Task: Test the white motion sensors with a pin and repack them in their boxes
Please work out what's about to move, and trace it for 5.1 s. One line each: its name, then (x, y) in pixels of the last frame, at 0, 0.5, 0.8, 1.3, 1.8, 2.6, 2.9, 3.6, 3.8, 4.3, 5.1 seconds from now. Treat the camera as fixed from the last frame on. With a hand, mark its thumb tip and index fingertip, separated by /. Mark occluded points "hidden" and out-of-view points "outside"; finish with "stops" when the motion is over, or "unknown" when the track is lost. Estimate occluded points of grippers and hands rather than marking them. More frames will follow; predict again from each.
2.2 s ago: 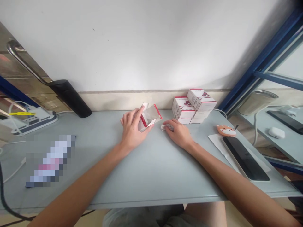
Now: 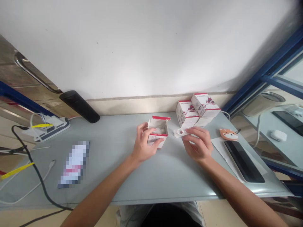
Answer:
white and red cardboard box: (158, 133) (161, 138) (163, 138) (164, 138) (166, 139) (162, 133) (152, 128) (160, 130) (167, 133) (164, 130) (167, 131)
white motion sensor: (181, 132) (165, 140) (166, 138) (164, 140) (164, 142) (161, 132) (151, 125) (158, 129) (166, 133) (161, 130) (163, 133)
small white plastic packet: (176, 135) (176, 135) (176, 135) (176, 135) (176, 135) (176, 135) (176, 132) (184, 131) (174, 139) hidden hidden
left hand: (160, 138)/(155, 130) (167, 142)/(156, 143) (166, 143)/(158, 147) unknown
right hand: (184, 135)/(181, 139) (172, 148)/(166, 146) (174, 146)/(166, 146) (173, 146)/(167, 150) (176, 144)/(169, 149) (187, 133)/(179, 132) (182, 130)/(175, 129) (179, 130)/(176, 125) (177, 141)/(173, 140) (173, 135)/(170, 133) (174, 136)/(171, 135)

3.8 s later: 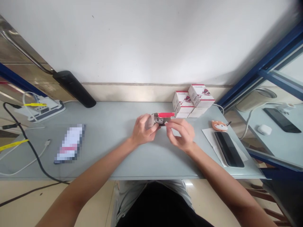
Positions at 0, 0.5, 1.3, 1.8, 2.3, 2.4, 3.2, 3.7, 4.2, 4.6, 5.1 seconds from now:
white and red cardboard box: (160, 120) (158, 117) (160, 117) (156, 115) (155, 116) (155, 118) (154, 124) stops
white motion sensor: (160, 120) (155, 117) (156, 119) (153, 116) (153, 116) (153, 119) (155, 120) stops
left hand: (155, 126)/(159, 124) (153, 124)/(155, 121) (154, 125)/(156, 123) (153, 123)/(154, 119) (153, 123)/(150, 118) (155, 126)/(145, 117) (139, 120)/(143, 110) (143, 115)/(141, 104) (146, 116)/(145, 111) (141, 118)/(142, 104) (149, 129)/(153, 119)
right hand: (169, 127)/(165, 125) (166, 122)/(163, 120) (167, 122)/(164, 121) (164, 123)/(160, 117) (163, 125)/(160, 114) (163, 125)/(162, 113) (167, 123)/(163, 109) (167, 123)/(163, 109) (168, 123)/(163, 109) (168, 124)/(163, 109) (166, 124)/(168, 107)

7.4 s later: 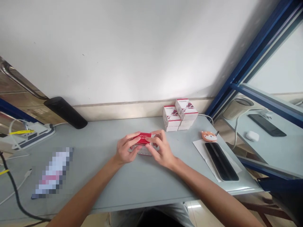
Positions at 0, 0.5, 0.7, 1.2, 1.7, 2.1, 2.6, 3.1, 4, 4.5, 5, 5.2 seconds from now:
white and red cardboard box: (145, 144) (138, 138) (134, 132) (121, 122) (121, 121) (123, 124) stops
white and red cardboard box: (172, 116) (172, 116) (172, 116) (172, 116) (172, 116) (172, 116) (170, 114) (169, 114) (145, 124) (141, 141) (143, 139) (144, 138)
left hand: (140, 145)/(141, 140) (124, 134)/(126, 130) (123, 131)/(124, 132) (119, 132)/(121, 127) (115, 129)/(118, 125) (124, 133)/(121, 123) (123, 132)/(121, 123) (123, 132)/(121, 123) (122, 134)/(121, 126) (128, 135)/(132, 132) (123, 128)/(131, 129) (126, 129)/(129, 127)
right hand: (148, 146)/(146, 141) (142, 148)/(144, 130) (138, 139)/(140, 129) (118, 130)/(118, 127) (114, 131)/(117, 125) (151, 129)/(145, 123) (167, 123)/(165, 112) (167, 122)/(164, 114) (146, 133)/(146, 127) (149, 138)/(144, 136) (153, 131)/(148, 134) (152, 130)/(149, 134)

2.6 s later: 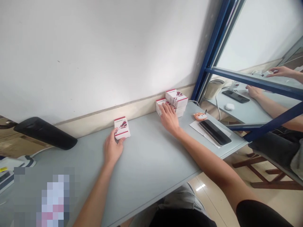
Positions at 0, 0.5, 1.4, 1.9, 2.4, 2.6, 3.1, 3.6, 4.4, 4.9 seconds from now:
white and red cardboard box: (163, 107) (162, 107) (145, 121) (144, 138) (146, 136) (146, 135) (146, 134) (147, 137) (147, 135) (149, 134)
left hand: (123, 137)/(118, 129) (123, 137)/(118, 129) (122, 139)/(119, 131) (131, 136)/(133, 133) (122, 131)/(130, 131) (127, 131)/(128, 130) (135, 136)/(134, 132) (136, 140)/(136, 141) (134, 138)/(138, 133) (137, 138)/(139, 135)
right hand: (163, 115)/(159, 106) (163, 114)/(158, 108) (149, 128)/(147, 122) (153, 132)/(147, 132) (154, 125)/(150, 129) (153, 124)/(150, 130) (153, 123)/(151, 129) (153, 127)/(151, 131) (155, 125)/(153, 128) (156, 125)/(154, 128)

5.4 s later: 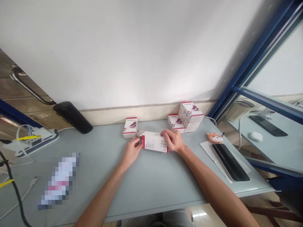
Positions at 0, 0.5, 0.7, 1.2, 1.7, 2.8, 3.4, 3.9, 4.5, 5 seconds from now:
white and red cardboard box: (155, 142) (156, 141) (155, 140) (156, 140) (149, 144) (166, 141) stops
white motion sensor: hidden hidden hidden hidden (129, 145) (142, 124) (141, 128) (140, 132) stops
left hand: (144, 142)/(145, 144) (143, 143)/(147, 144) (142, 142)/(145, 143) (141, 139)/(140, 143) (132, 140)/(131, 145) (142, 128)/(144, 124) (134, 128)/(136, 126) (132, 128)/(134, 127) stops
right hand: (165, 134)/(162, 137) (166, 132)/(164, 135) (166, 132)/(163, 135) (167, 130)/(164, 134) (174, 124)/(169, 126) (169, 165)/(165, 159) (173, 164)/(169, 162) (174, 163)/(169, 162) (173, 162)/(170, 161) (176, 161)/(171, 160)

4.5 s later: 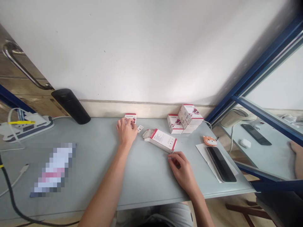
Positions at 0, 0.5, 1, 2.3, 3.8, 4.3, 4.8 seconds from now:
left hand: (132, 124)/(134, 123) (132, 123)/(134, 122) (137, 124)/(140, 124) (150, 133)/(154, 130) (153, 132)/(154, 131) (152, 134)/(153, 132) (150, 132)/(151, 133)
right hand: (170, 160)/(167, 158) (173, 159)/(169, 157) (173, 160)/(168, 158) (172, 160)/(168, 159) (164, 151)/(163, 153) (153, 150)/(148, 150) (156, 134)/(154, 134)

